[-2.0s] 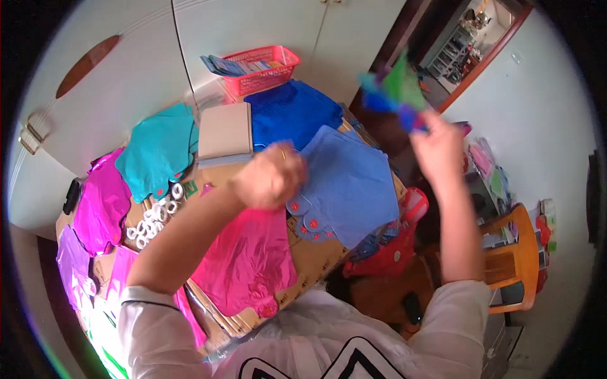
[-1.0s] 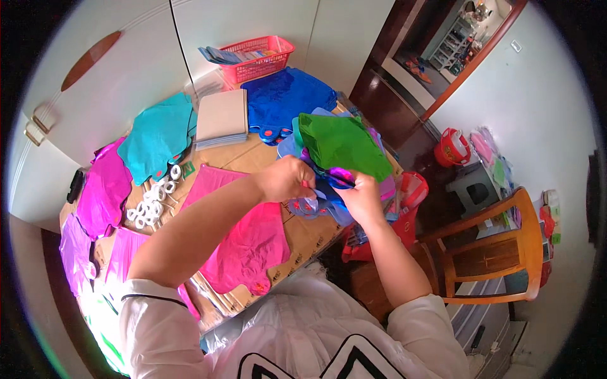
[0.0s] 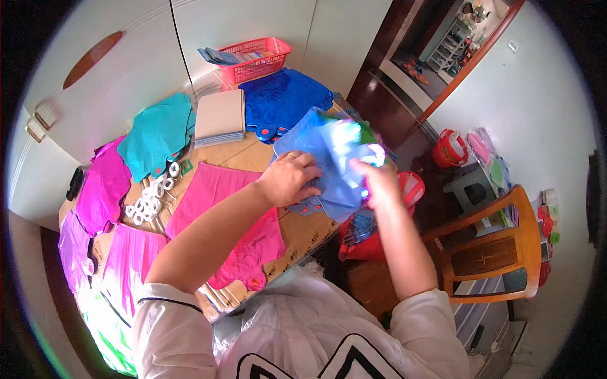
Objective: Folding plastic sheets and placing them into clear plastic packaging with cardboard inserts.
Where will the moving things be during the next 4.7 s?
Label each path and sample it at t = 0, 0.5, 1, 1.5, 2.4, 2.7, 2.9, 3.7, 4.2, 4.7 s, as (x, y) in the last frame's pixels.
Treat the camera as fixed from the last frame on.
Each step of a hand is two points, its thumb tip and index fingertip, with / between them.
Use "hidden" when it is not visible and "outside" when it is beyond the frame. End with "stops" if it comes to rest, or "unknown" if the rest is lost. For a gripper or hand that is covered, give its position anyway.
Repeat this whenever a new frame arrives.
stack of colored foil balloon sheets: (349, 156) (474, 118) (216, 224) (211, 243) (249, 266) (252, 265) (259, 270) (257, 258) (257, 256) (255, 253)
light blue foil balloon sheet: (337, 166) (461, 129) (280, 191) hidden hidden hidden hidden hidden hidden hidden
pink foil balloon sheet: (237, 232) (237, 232) (237, 232) (248, 277) hidden hidden hidden hidden hidden hidden
left hand: (316, 193)/(320, 174) (292, 167)/(293, 157) (209, 346)/(215, 341) (243, 312)/(275, 288) (279, 323)/(290, 314) (280, 309)/(286, 310) (291, 312)/(298, 317) (290, 300)/(300, 301) (285, 305)/(292, 311) (288, 298)/(296, 298)
right hand: (353, 158)/(356, 152) (467, 107)/(471, 104) (265, 257)/(253, 254) (253, 275)/(251, 264) (296, 267)/(288, 249) (296, 270)/(287, 250) (286, 221)/(279, 206) (231, 190)/(236, 177) (244, 200)/(239, 195) (225, 190)/(237, 189)

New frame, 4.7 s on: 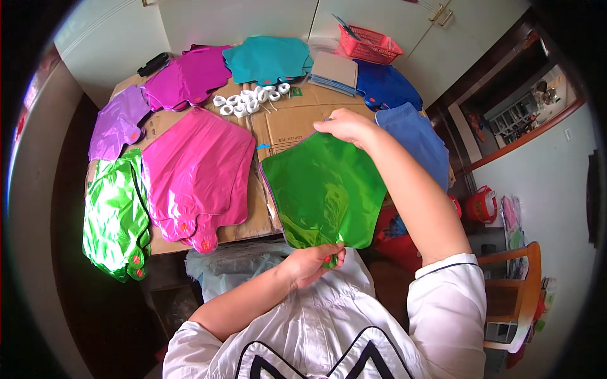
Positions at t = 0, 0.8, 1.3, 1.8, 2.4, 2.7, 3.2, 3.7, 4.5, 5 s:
stack of colored foil balloon sheets: (324, 191) (325, 189) (321, 180) (329, 177) (312, 173) (321, 184) (336, 181) (334, 182) (330, 179) (331, 169)
left hand: (339, 245)/(345, 248) (340, 241)/(346, 246) (335, 226)/(338, 230) (336, 228)/(339, 236) (334, 221)/(340, 225) (336, 226)/(341, 231) (336, 229)/(338, 232) (328, 264)/(328, 260) (309, 223)/(310, 153) (318, 210)/(311, 145)
right hand: (319, 128)/(326, 134) (329, 132)/(322, 126) (325, 126)/(317, 118) (327, 122)/(310, 105) (278, 146)/(269, 148) (294, 151)/(285, 154) (322, 159)/(319, 155) (318, 162)/(316, 157) (366, 223)/(375, 236) (359, 168)/(362, 166)

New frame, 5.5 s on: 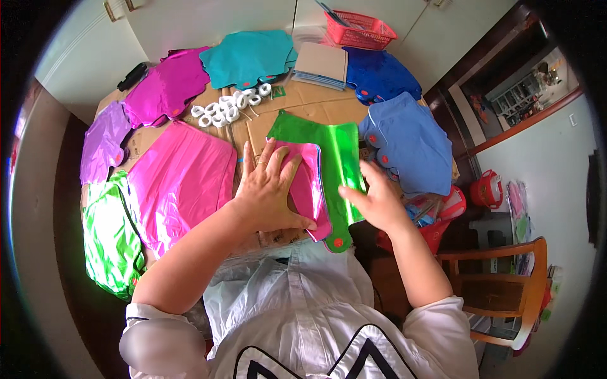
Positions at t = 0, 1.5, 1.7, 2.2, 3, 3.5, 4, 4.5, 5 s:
stack of colored foil balloon sheets: (318, 175) (305, 171) (304, 175) (302, 183) (326, 274) (312, 255) (317, 242) (325, 259) (309, 251)
right hand: (345, 191)/(347, 169) (312, 222)/(314, 177) (344, 264)/(334, 233) (309, 174)/(312, 171) (352, 255)/(340, 255) (353, 223)/(337, 238) (347, 237)/(331, 226) (351, 246)/(332, 239) (326, 251)/(323, 255)

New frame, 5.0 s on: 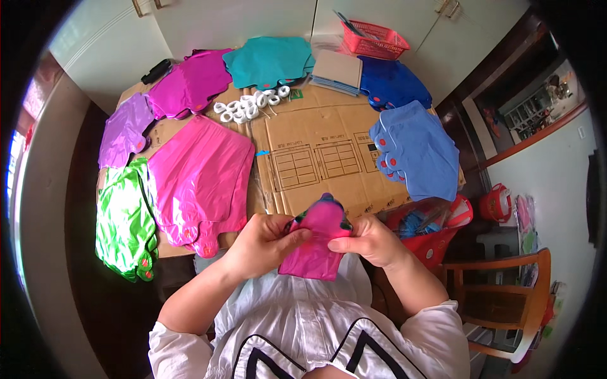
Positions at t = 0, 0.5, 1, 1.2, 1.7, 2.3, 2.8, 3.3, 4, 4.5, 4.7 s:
stack of colored foil balloon sheets: (317, 242) (324, 289) (317, 268) (321, 254) (330, 213) (346, 191) (408, 141) (415, 145) (373, 214) (359, 215) (385, 186)
cardboard insert with barcode flap: hidden hidden hidden hidden hidden hidden hidden (344, 149) (316, 210) (360, 184) (349, 183)
cardboard insert with barcode flap: hidden hidden hidden hidden hidden hidden (337, 71) (342, 147) (316, 207) (317, 208) (292, 183)
left hand: (308, 238)/(308, 235) (291, 268)/(318, 260) (284, 239)/(301, 249) (289, 224)/(307, 232) (297, 219)/(303, 218) (312, 196)/(318, 197) (308, 85)/(313, 84) (301, 195)/(308, 187) (289, 260)/(294, 240) (283, 252)/(279, 247) (254, 240)/(252, 235)
right hand: (332, 242)/(330, 247) (359, 271)/(344, 260) (362, 250)/(341, 235) (340, 246)/(328, 212) (332, 239)/(325, 231) (347, 197)/(342, 197) (409, 148)/(407, 145) (415, 156)/(412, 142) (373, 223)/(373, 218) (364, 228)/(357, 209) (390, 197)/(385, 175)

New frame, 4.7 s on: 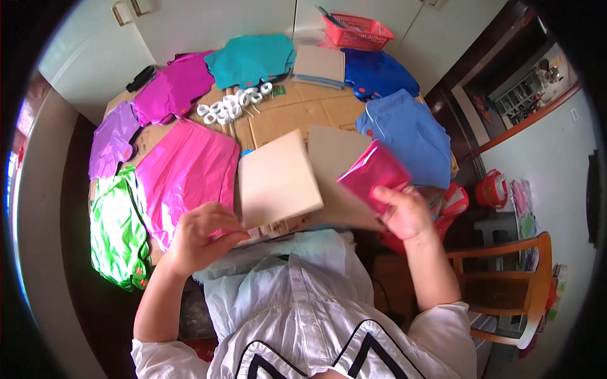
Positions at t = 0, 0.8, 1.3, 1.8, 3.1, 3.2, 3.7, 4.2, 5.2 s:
stack of colored foil balloon sheets: (375, 177) (313, 200) (307, 236) (291, 217) (292, 206) (290, 207) (300, 221) (304, 228) (302, 246)
cardboard insert with barcode flap: (337, 175) (284, 197) (307, 219) (308, 205) (307, 196) (306, 196) (301, 207) (305, 211) (305, 221)
cardboard insert with barcode flap: (279, 180) (322, 61) stops
left hand: (242, 240)/(241, 235) (286, 260)/(287, 250) (299, 252)/(301, 248) (290, 234)/(295, 230) (290, 241)/(300, 233) (286, 239)/(299, 232) (291, 238)/(302, 234) (292, 245)/(302, 238) (288, 258)/(302, 251)
right hand: (380, 188)/(374, 165) (317, 206)/(317, 197) (311, 255)/(312, 246) (296, 247)/(269, 213) (294, 256)/(270, 215) (295, 256)/(271, 216) (278, 117)/(273, 115) (320, 111)/(310, 110) (310, 245)/(305, 243)

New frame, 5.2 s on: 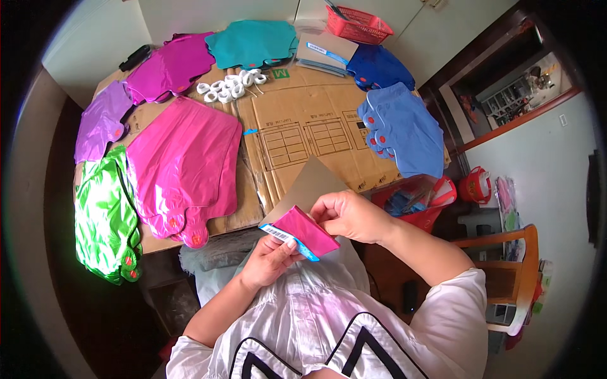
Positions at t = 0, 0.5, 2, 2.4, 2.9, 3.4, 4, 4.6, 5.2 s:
stack of colored foil balloon sheets: (305, 230) (306, 228) (300, 214) (303, 212) (303, 216) (297, 224) (297, 229) (292, 251) (300, 231)
cardboard insert with barcode flap: (308, 204) (306, 201) (299, 200) (301, 199) (307, 199) (306, 209) (309, 210) (302, 231) (302, 211)
clear plastic bag: hidden hidden hidden hidden hidden (311, 28) (311, 18) (283, 145) (294, 141)
left hand: (290, 243)/(304, 236) (289, 240)/(300, 234) (291, 231)/(298, 231) (291, 226)/(300, 221) (289, 232)/(297, 225) (280, 239)/(285, 240) (284, 240)/(290, 243) (276, 267)/(284, 263) (294, 249)/(298, 244)
right hand: (316, 228)/(310, 227) (303, 203)/(303, 220) (298, 208)/(300, 190) (308, 208)/(314, 178) (297, 63)/(299, 62) (315, 28)/(319, 29) outside (288, 130)/(302, 133) (307, 242)/(302, 236)

